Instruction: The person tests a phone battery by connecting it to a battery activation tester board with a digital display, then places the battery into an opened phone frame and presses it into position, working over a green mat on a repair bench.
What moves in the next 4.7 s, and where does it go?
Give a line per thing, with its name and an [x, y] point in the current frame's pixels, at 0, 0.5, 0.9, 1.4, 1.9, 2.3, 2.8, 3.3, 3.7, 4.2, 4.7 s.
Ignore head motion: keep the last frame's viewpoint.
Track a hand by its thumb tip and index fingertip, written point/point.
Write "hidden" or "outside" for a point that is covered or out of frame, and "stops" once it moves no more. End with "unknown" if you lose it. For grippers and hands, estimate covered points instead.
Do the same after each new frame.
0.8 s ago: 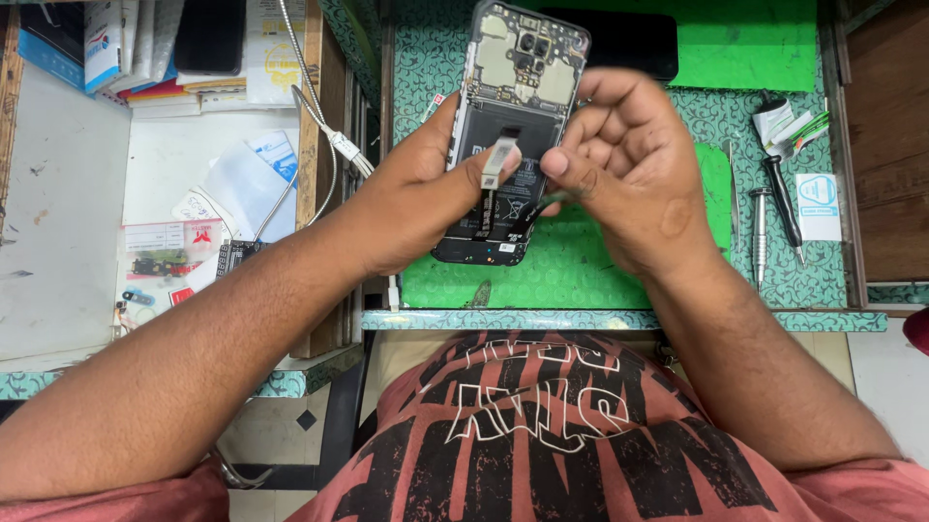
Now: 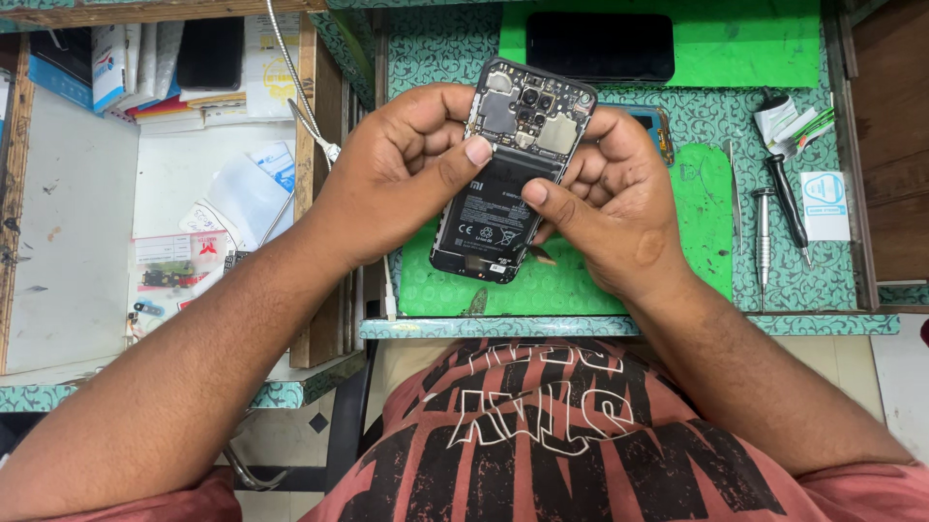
opened phone frame with battery and exposed circuit board: [512, 170] [512, 169] [527, 157] [514, 180] [519, 198] [522, 202] [521, 201] [501, 185] [497, 188] [503, 189] [506, 193]
left hand: [485, 147]/[506, 115] [474, 128]/[507, 94] [494, 217]/[496, 61] [496, 199]/[519, 105] [503, 215]/[534, 130] [511, 219]/[548, 128] [510, 214]/[546, 127] [469, 228]/[488, 106] [498, 224]/[506, 90] [498, 224]/[511, 95] [499, 225]/[517, 94]
right hand: [534, 187]/[556, 131] [535, 180]/[548, 132] [548, 163]/[558, 116] [550, 171]/[579, 89] [531, 184]/[555, 126] [532, 187]/[560, 144] [532, 184]/[559, 143] [556, 185]/[543, 98] [534, 202]/[537, 103] [536, 193]/[538, 111] [536, 192]/[537, 115]

